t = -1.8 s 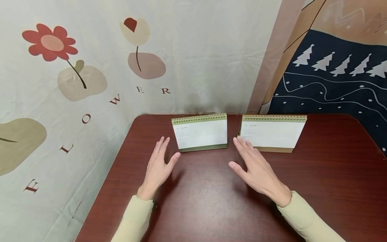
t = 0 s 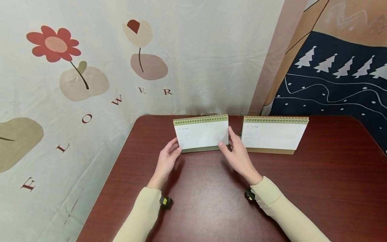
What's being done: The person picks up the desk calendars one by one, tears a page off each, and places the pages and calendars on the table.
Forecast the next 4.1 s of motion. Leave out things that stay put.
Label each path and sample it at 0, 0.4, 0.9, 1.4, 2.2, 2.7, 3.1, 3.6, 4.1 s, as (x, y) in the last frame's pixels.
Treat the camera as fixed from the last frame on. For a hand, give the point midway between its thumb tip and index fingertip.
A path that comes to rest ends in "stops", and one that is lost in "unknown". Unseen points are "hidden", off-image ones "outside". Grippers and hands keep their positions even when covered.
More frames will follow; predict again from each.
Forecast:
green desk calendar: (202, 133) (201, 135) (204, 136) (210, 139) (219, 144) (220, 148) (219, 148) (217, 148) (216, 151)
left hand: (174, 143) (172, 144) (172, 145) (175, 147) (182, 151) (185, 156) (187, 158) (186, 158) (185, 160)
right hand: (219, 135) (218, 136) (224, 138) (231, 143) (242, 145) (244, 146) (244, 146) (241, 148) (206, 160)

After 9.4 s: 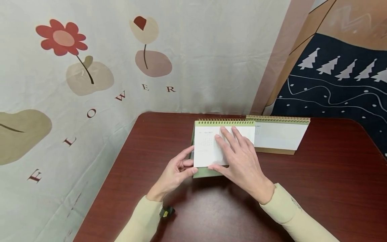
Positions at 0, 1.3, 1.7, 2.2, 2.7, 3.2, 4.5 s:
white and green calendar page: hidden (228, 143) (229, 143) (228, 142) (228, 140) (226, 141) (223, 124)
right hand: (208, 153) (209, 148) (210, 146) (211, 144) (208, 150) (207, 152) (218, 122)

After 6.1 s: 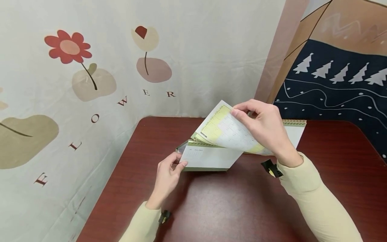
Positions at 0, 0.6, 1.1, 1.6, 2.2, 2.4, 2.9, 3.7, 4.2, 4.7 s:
green desk calendar: (210, 155) (193, 151) (180, 148) (184, 142) (185, 136) (185, 135) (187, 135) (188, 135) (190, 134) (193, 132)
white and green calendar page: (230, 131) (252, 112) (288, 105) (264, 137) (239, 169) (233, 178) (226, 188) (223, 198) (219, 198) (219, 198)
left hand: (182, 163) (165, 164) (155, 164) (159, 156) (161, 151) (162, 150) (163, 149) (164, 148) (166, 146) (169, 139)
right hand: (228, 112) (274, 91) (316, 90) (284, 119) (252, 150) (245, 159) (237, 170) (233, 178) (240, 170) (254, 161)

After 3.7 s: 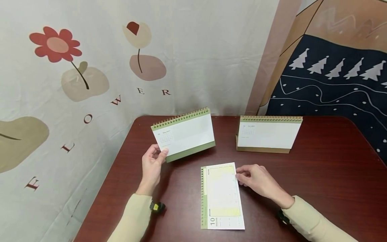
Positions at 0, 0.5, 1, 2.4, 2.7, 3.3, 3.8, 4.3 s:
left hand: (161, 148) (163, 146) (166, 138) (160, 139) (154, 138) (187, 139) (219, 140) (229, 138)
right hand: (231, 176) (238, 167) (251, 158) (269, 151) (275, 148) (279, 145) (288, 140) (289, 134)

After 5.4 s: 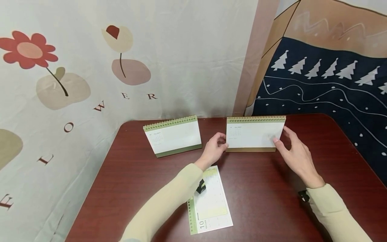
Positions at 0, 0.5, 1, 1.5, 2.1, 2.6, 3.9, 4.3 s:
desk calendar with tan base: (255, 134) (255, 134) (256, 135) (253, 137) (249, 141) (250, 144) stops
left hand: (223, 142) (224, 142) (225, 141) (222, 142) (219, 145) (219, 147) (221, 151) (221, 152)
right hand: (276, 132) (276, 132) (279, 133) (279, 132) (255, 141) (230, 151) (232, 154) (233, 155)

